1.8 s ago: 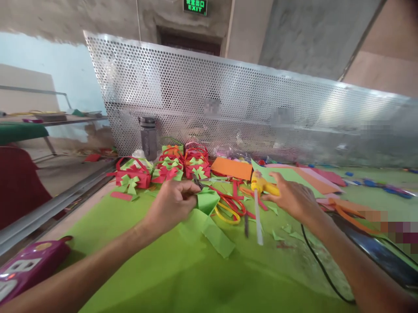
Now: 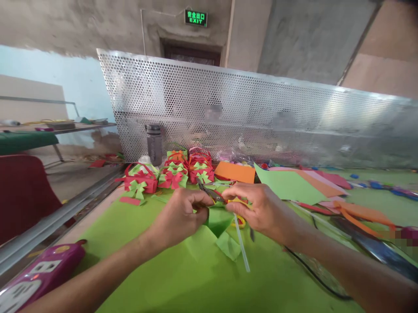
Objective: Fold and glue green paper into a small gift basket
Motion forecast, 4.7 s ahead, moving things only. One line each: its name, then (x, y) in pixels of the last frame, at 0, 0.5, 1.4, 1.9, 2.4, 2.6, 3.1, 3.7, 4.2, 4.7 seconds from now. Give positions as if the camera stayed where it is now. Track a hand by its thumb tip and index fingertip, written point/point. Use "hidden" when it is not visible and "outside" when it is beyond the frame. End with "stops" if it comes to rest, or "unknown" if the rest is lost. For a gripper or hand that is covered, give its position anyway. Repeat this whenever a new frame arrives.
right hand: (226, 204)/(221, 201) (227, 203)/(222, 210) (228, 208)/(217, 206) (216, 204)/(221, 208) (219, 209)/(218, 211) (220, 208)/(217, 211) (216, 206)/(216, 212) (215, 202)/(219, 210) (215, 206)/(219, 215) (215, 204)/(215, 210)

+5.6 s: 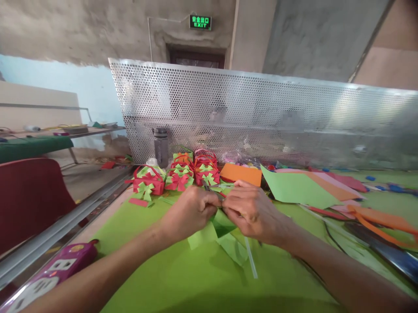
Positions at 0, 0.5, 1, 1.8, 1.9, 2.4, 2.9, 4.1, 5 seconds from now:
green folded paper basket: (210, 229) (208, 232) (207, 237) (207, 232) (207, 233) (210, 231) (208, 231) (209, 233) (213, 193)
left hand: (209, 208)/(220, 217) (203, 211)/(213, 221) (203, 215)/(210, 228) (205, 211)/(216, 219) (204, 210)/(215, 218) (205, 211)/(218, 217) (201, 212)/(220, 217) (206, 214)/(220, 222) (182, 157)/(180, 151)
right hand: (226, 208)/(232, 218) (220, 212)/(225, 220) (221, 216)/(227, 227) (223, 211)/(224, 220) (222, 210)/(225, 219) (233, 209)/(227, 220) (230, 209)/(228, 221) (227, 212)/(228, 227) (236, 188)/(232, 197)

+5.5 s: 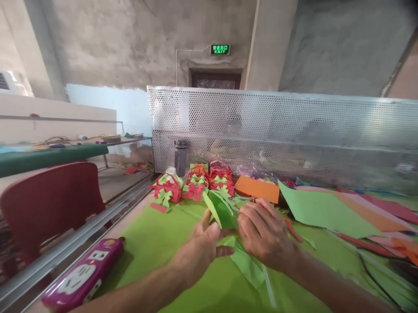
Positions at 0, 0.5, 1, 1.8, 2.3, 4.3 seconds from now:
green folded paper basket: (221, 210) (214, 210) (214, 227) (212, 222) hidden hidden
right hand: (242, 220)/(240, 222) (224, 246)/(224, 239) (231, 229)/(223, 219) (245, 208)/(241, 207) (245, 202)/(246, 217) (244, 199)/(247, 209)

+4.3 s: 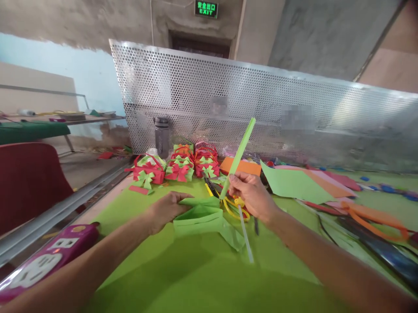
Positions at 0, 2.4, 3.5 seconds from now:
long green paper strip: (238, 158) (234, 168) (202, 185)
right hand: (229, 176)/(231, 185) (218, 190)/(221, 200) (222, 199)/(209, 190)

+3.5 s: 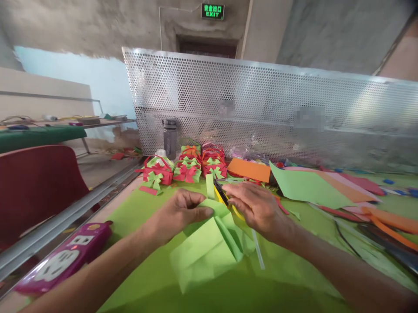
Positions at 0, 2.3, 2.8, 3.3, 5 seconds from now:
green folded paper basket: (208, 245) hidden (204, 215) (196, 211) (195, 208)
yellow hot glue gun: hidden (248, 198) (260, 168) (246, 199) (243, 209)
long green paper strip: (210, 187) hidden (192, 165) (183, 156) (180, 153)
right hand: (231, 201)/(218, 192) (261, 210)/(258, 201) (254, 180)/(260, 185) (237, 211)/(236, 208) (251, 217)/(251, 220)

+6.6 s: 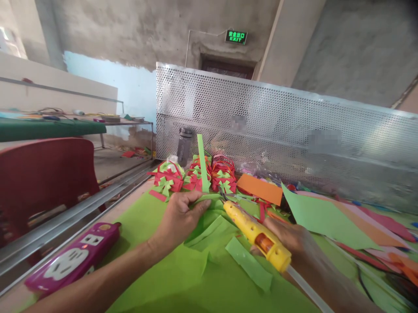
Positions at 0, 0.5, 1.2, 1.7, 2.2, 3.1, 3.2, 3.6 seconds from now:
green folded paper basket: (210, 226) (209, 226) (217, 224) (226, 246) (235, 278) (230, 260) (230, 261) (232, 268)
yellow hot glue gun: (257, 236) (260, 233) (254, 211) (249, 225) (250, 227) (254, 231) (254, 231) hidden
long green paper strip: (203, 163) (201, 164) (208, 161) (224, 179) (242, 194) (294, 188) (302, 188) (305, 190)
left hand: (211, 202)/(212, 208) (210, 200)/(209, 209) (214, 205)/(207, 218) (228, 225)/(229, 230) (241, 248)/(233, 264) (238, 237)/(239, 229) (240, 237)/(240, 229) (241, 240)/(237, 245)
right hand: (265, 245)/(268, 251) (263, 241)/(271, 249) (265, 221)/(261, 200) (258, 232)/(252, 218) (235, 227)/(237, 231) (251, 216)/(250, 216) (250, 216)/(251, 218) (249, 220)/(249, 221)

